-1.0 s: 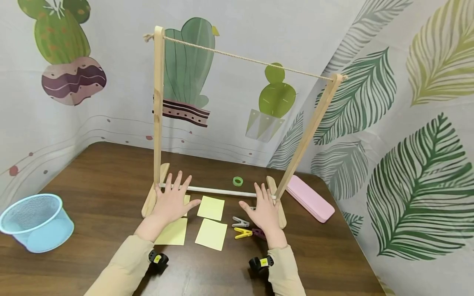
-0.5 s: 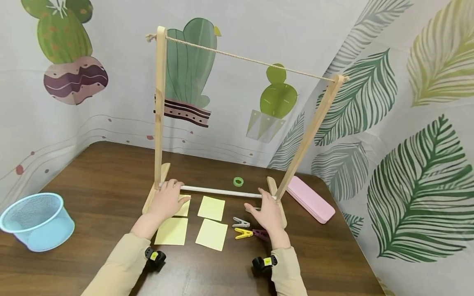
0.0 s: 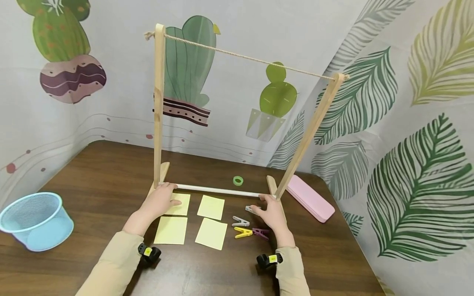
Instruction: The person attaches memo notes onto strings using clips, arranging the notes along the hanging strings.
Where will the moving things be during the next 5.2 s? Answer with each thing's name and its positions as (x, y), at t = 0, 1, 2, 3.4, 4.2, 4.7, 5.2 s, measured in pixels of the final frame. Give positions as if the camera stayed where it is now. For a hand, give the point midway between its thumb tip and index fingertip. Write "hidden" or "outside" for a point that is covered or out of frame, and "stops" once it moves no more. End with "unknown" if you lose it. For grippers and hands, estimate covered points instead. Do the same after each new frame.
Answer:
yellow memo note: (180, 205) (179, 204) (179, 203) (185, 196) (189, 168) (189, 142) (190, 107)
gray clothespin: (250, 209) (250, 209) (253, 208) (251, 204) (245, 178) (232, 147) (217, 101)
left hand: (179, 195) (175, 202) (178, 202) (182, 189) (185, 162) (186, 133) (189, 98)
right hand: (256, 202) (258, 212) (258, 211) (254, 201) (247, 177) (235, 146) (220, 96)

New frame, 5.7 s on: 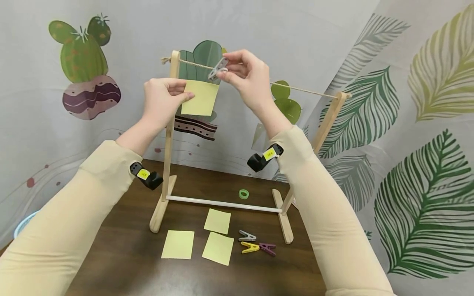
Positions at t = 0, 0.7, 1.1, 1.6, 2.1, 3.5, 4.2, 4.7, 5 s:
yellow memo note: (200, 98) (199, 86) stops
gray clothespin: (218, 68) (215, 54) (214, 61) (211, 64) (210, 67) (209, 63) stops
left hand: (193, 86) (190, 74) (188, 74) (187, 75) (187, 75) (187, 86) (193, 114) (206, 150) (209, 168)
right hand: (221, 65) (218, 45) (218, 53) (213, 54) (210, 56) (219, 53) (238, 80) (248, 123) (254, 151)

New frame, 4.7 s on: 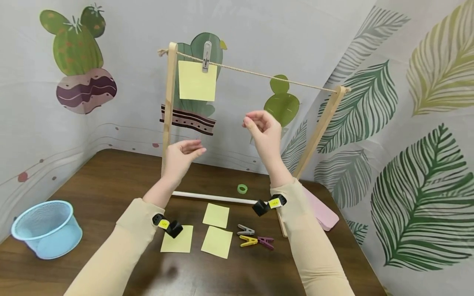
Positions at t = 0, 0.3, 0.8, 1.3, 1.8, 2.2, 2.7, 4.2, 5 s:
left hand: (204, 145) (207, 163) (212, 185) (215, 202) (214, 208) (214, 210) (212, 210) (212, 213) (210, 209)
right hand: (246, 117) (253, 146) (256, 181) (253, 199) (251, 206) (249, 209) (243, 223) (241, 227) (240, 227)

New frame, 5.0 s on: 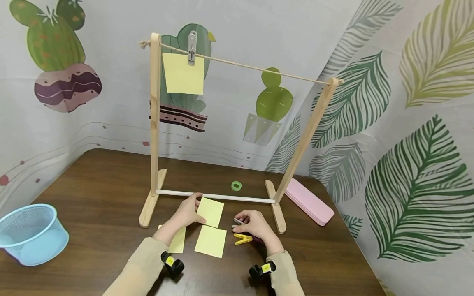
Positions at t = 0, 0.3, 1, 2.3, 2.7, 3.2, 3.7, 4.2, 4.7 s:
yellow memo note: (210, 212) (210, 211) (209, 209) (212, 191) (214, 180) (219, 149) (222, 117) (225, 94) (220, 84)
gray clothespin: (238, 224) (238, 223) (238, 224) (237, 191) (237, 169) (238, 132) (240, 86) (239, 53) (236, 47)
left hand: (204, 208) (203, 210) (202, 207) (205, 191) (208, 177) (212, 145) (212, 111) (214, 88) (209, 78)
right hand: (235, 225) (234, 226) (235, 227) (235, 192) (235, 169) (238, 124) (241, 80) (242, 44) (238, 37)

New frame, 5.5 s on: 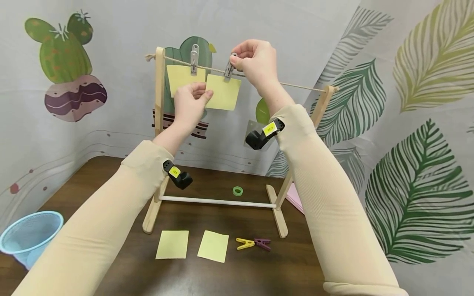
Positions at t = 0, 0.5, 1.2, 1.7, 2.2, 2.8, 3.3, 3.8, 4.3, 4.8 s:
left hand: (210, 87) (212, 88) (213, 88) (211, 93) (202, 105) (193, 141) (193, 166) (188, 193) (186, 220) (185, 235)
right hand: (231, 56) (230, 59) (230, 55) (235, 51) (249, 60) (254, 115) (252, 153) (252, 184) (246, 205) (239, 229)

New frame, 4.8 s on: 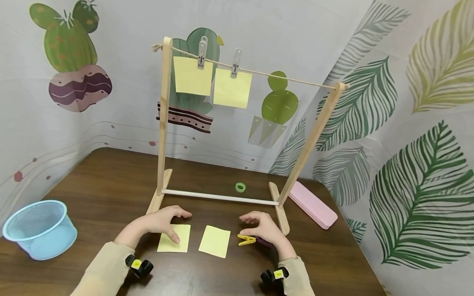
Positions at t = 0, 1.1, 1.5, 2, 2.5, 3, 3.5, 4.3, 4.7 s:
yellow memo note: (175, 238) (177, 234) (177, 233) (178, 234) (179, 231) (179, 231) (179, 230) (185, 216) (206, 193)
yellow clothespin: (247, 240) (245, 239) (245, 239) (245, 238) (245, 239) (244, 238) (244, 236) (246, 223) (253, 203)
left hand: (186, 230) (184, 234) (185, 233) (183, 234) (184, 232) (186, 223) (186, 223) (193, 209) (208, 188)
right hand: (241, 226) (240, 241) (239, 242) (238, 241) (238, 242) (238, 242) (238, 240) (242, 226) (250, 204)

